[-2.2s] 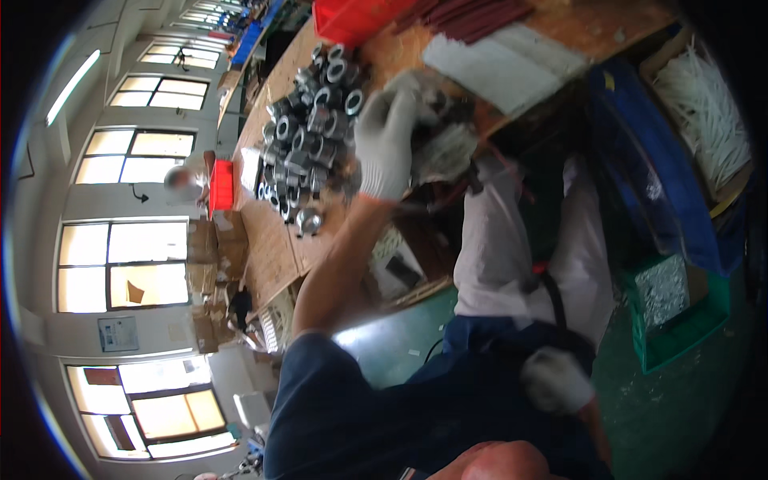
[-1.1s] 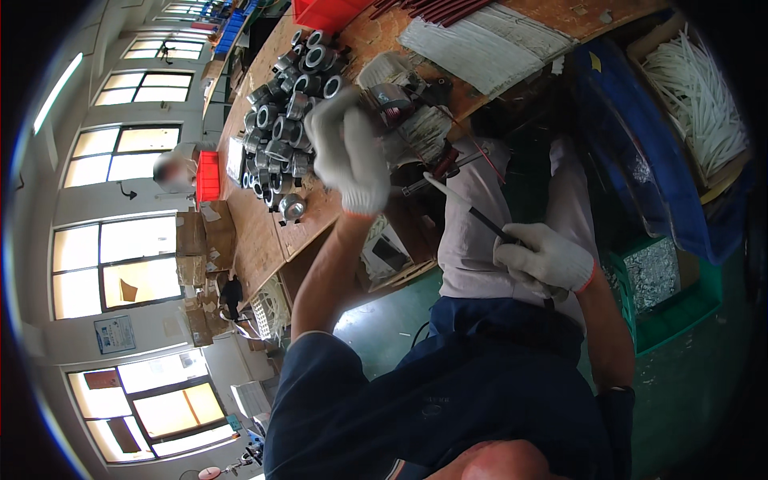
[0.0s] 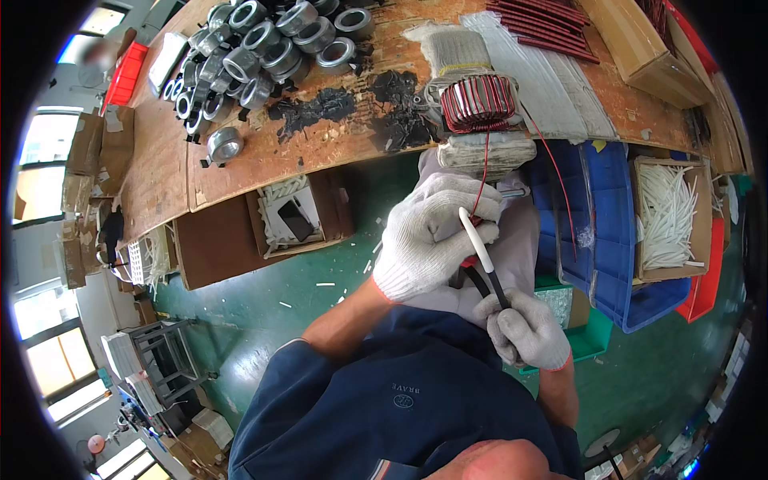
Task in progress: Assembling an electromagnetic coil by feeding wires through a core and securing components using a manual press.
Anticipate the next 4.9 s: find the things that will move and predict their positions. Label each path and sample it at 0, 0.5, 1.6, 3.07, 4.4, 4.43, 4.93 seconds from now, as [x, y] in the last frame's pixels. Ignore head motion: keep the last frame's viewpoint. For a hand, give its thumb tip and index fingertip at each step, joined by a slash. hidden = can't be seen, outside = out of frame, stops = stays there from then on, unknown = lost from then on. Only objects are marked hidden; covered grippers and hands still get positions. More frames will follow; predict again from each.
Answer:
hook tool with black shaft and white tip: [497, 286] [498, 301] [506, 230] [478, 212] [489, 321] [492, 310] [469, 236]
left hand: [490, 234]/[491, 213] [475, 249]/[497, 227] [690, 133]/[679, 113] [576, 27]/[565, 27] [503, 273]/[514, 219] [534, 252]/[547, 200] [504, 56]/[486, 40]
right hand: [500, 314]/[480, 315] [499, 333]/[484, 344] [492, 259]/[484, 266] [472, 246]/[481, 243] [481, 346]/[480, 338] [482, 336]/[484, 327] [464, 282]/[443, 286]

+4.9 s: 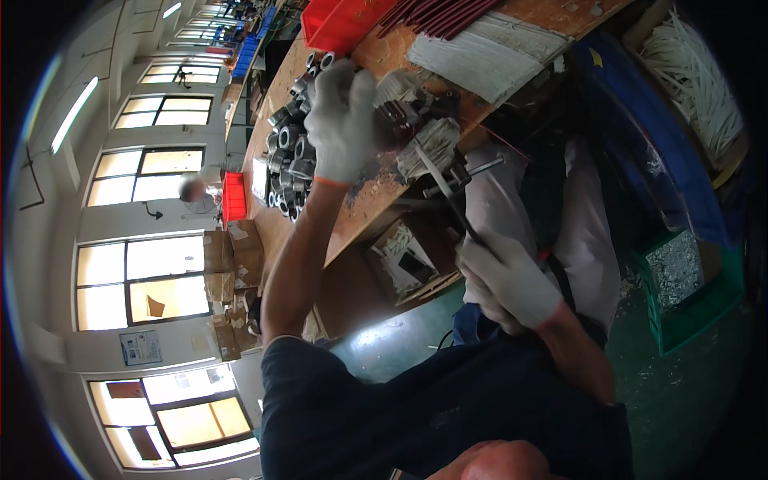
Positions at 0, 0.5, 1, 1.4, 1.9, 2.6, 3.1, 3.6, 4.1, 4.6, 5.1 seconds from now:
hook tool with black shaft and white tip: [462, 218] [456, 191] [540, 314] [460, 190] [536, 314] [482, 164] [409, 230] [599, 189] [582, 182] stops
ring core wound with red wire: [395, 122] [395, 122] [395, 122] [395, 122] [395, 122] [408, 128] [408, 133] [327, 86] [323, 16] stops
silver ring core with black bracket: hidden hidden hidden hidden hidden hidden hidden hidden [335, 83] [321, 78] [340, 98]
left hand: [385, 88]/[380, 83] [407, 37]/[400, 42] [498, 273]/[474, 218] [391, 25]/[392, 38] [410, 141]/[398, 89] [436, 103]/[418, 112] [419, 108]/[411, 109] [286, 74]/[320, 66] [297, 39]/[301, 46] [326, 77]/[323, 73] [343, 102]/[346, 83]
right hand: [469, 257]/[463, 268] [464, 224]/[484, 218] [535, 344]/[538, 346] [466, 220]/[478, 211] [532, 345]/[531, 352] [494, 180]/[494, 156] [424, 239]/[429, 216] [575, 207]/[580, 203] [567, 196]/[573, 205] [571, 204]/[578, 198] [570, 199]/[577, 214]

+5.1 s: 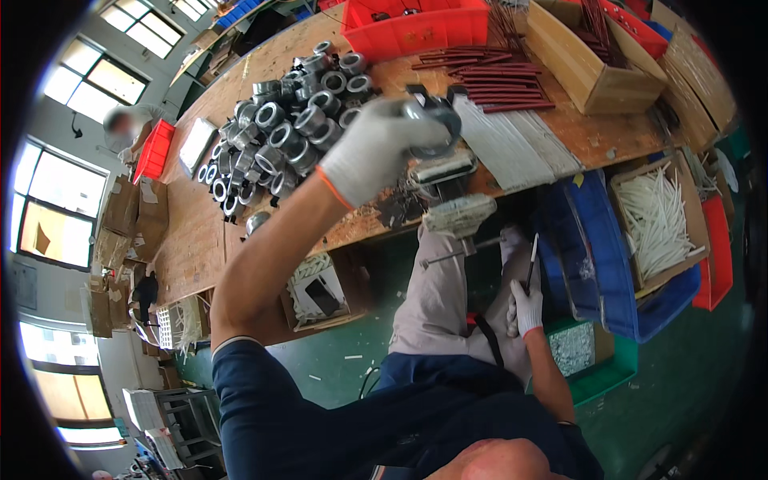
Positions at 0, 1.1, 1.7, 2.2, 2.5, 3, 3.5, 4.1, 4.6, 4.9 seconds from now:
hook tool with black shaft and white tip: [530, 271] [437, 304] [459, 286] [496, 263] [559, 211] [557, 124] [570, 316] [562, 396] [606, 416] [571, 360]
silver ring core with black bracket: [432, 126] [441, 174] stops
long spiral of red copper wire: hidden hidden hidden hidden hidden [517, 139] [537, 310] [540, 390] [548, 411] [513, 361]
long spiral of red copper wire: hidden hidden hidden hidden hidden [511, 122] [527, 167] stops
metal vise handle: [463, 252] [467, 250] [474, 245] [465, 250] [481, 231] [470, 292] [469, 244] [469, 244] hidden hidden
left hand: [426, 130]/[430, 110] [449, 184]/[441, 166] [452, 179]/[442, 162] [386, 237]/[405, 241] [381, 243]/[403, 274] [497, 284]/[499, 260] [561, 264]/[560, 255] [581, 334]/[561, 346] [519, 220]/[539, 234] [465, 227]/[476, 226]
right hand: [514, 281]/[515, 294] [445, 290]/[434, 283] [454, 285]/[453, 261] [462, 288]/[453, 283] [531, 221]/[522, 219] [548, 133]/[561, 135] [563, 296]/[580, 276] [551, 389]/[580, 362] [592, 402]/[599, 384] [556, 341]/[557, 323]

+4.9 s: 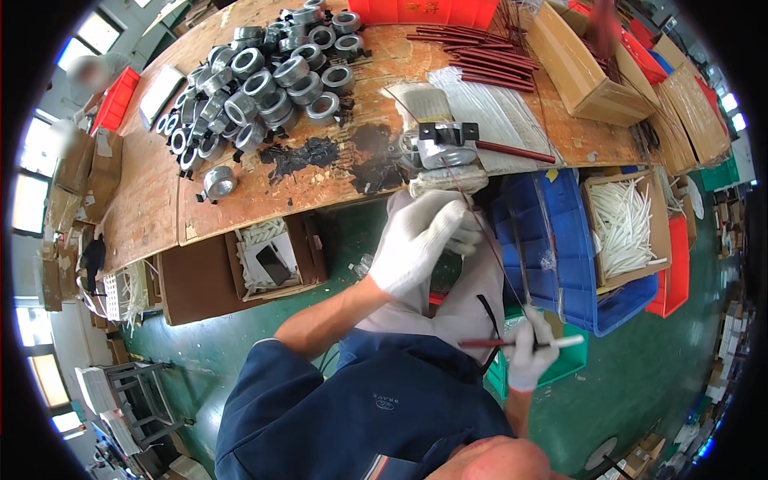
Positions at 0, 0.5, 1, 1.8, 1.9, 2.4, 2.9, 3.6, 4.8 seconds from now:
hook tool with black shaft and white tip: [540, 346] [546, 257] [556, 248] [344, 311] [294, 246] [464, 51] [478, 216] [458, 271] [461, 350]
long spiral of red copper wire: [487, 343] [478, 278] [484, 278] [325, 329] [292, 270] [435, 76] [423, 79] [455, 164] [467, 321]
left hand: [453, 200]/[460, 202] [447, 175]/[433, 135] [419, 133]/[441, 138] [439, 140]/[444, 137] [447, 143]/[449, 138] [432, 160]/[436, 149] [422, 146]/[435, 151] [418, 132]/[431, 125] [465, 323]/[463, 284]
right hand: [525, 326]/[527, 309] [520, 239]/[514, 227] [527, 233]/[522, 220] [375, 286]/[381, 275] [340, 233]/[351, 214] [454, 85]/[477, 104] [471, 251]/[462, 233] [445, 311]/[442, 305] [445, 377]/[444, 372]

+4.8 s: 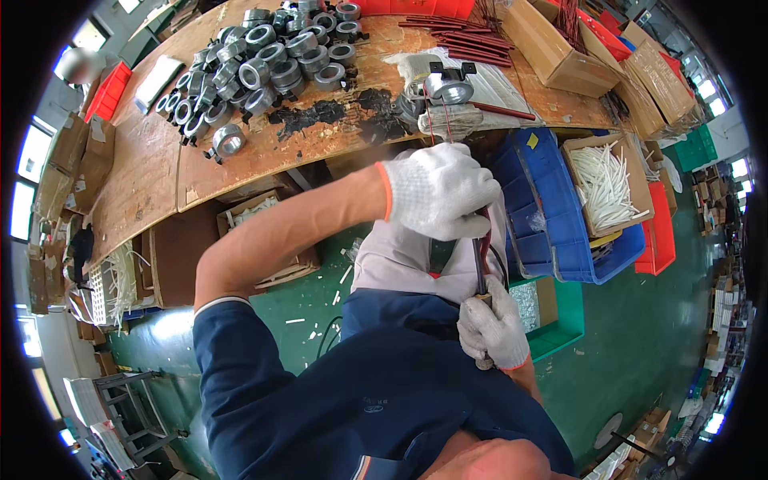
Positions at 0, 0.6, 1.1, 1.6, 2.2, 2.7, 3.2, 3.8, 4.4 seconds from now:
hook tool with black shaft and white tip: [480, 271] [485, 214] [467, 129] [483, 218] [486, 280] [495, 243] [462, 131] [515, 303] [472, 145]
long spiral of red copper wire: [484, 234] [284, 144] [408, 7] [478, 164] [490, 216] [351, 167] outside [540, 222] [345, 2]
left hand: [482, 235]/[475, 199] [343, 79]/[352, 116] [436, 13]/[417, 34] [466, 58]/[450, 45] [509, 250]/[485, 211] [277, 104]/[352, 145] [431, 5]/[437, 27] [499, 163]/[501, 131] outside/[372, 16]
right hand: [469, 302]/[466, 299] [474, 243]/[474, 242] [478, 148]/[468, 156] [481, 246]/[477, 247] [472, 314]/[471, 314] [484, 268]/[494, 264] [461, 156]/[460, 162] [525, 341]/[518, 344] [478, 168]/[467, 182]

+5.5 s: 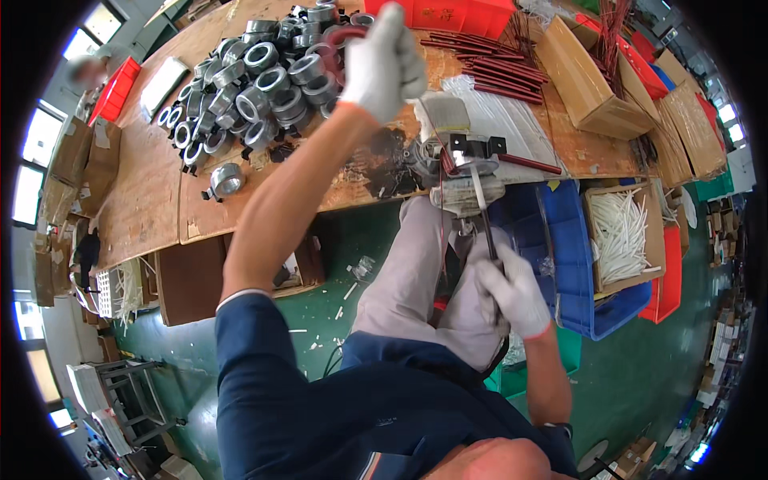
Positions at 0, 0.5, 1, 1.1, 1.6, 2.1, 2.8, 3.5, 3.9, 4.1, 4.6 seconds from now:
hook tool with black shaft and white tip: [488, 233] [492, 355] [484, 228] [478, 197] [503, 335] [478, 195] [481, 244] [483, 359] [505, 332] [489, 267] [472, 258]
long spiral of red copper wire: [336, 42] [510, 213] [378, 17] [421, 41] [551, 304] [426, 36] [405, 16] [506, 307] [574, 265] [540, 57] [441, 89]
left hand: [392, 6]/[393, 49] [469, 111]/[493, 85] [404, 9]/[397, 52] [445, 35]/[442, 62] [459, 290]/[471, 274] [465, 47]/[454, 73] [448, 26]/[416, 68] [494, 146]/[493, 120] [500, 313]/[497, 262] [538, 65]/[519, 63] [456, 19]/[458, 32]
right hand: [480, 264]/[479, 269] [480, 394]/[474, 387] [475, 260]/[472, 261] [475, 226]/[471, 233] [489, 356]/[498, 357] [476, 224]/[471, 233] [465, 276]/[466, 273] [478, 396]/[475, 392] [491, 355]/[496, 353] [477, 300]/[473, 296] [477, 285]/[456, 300]

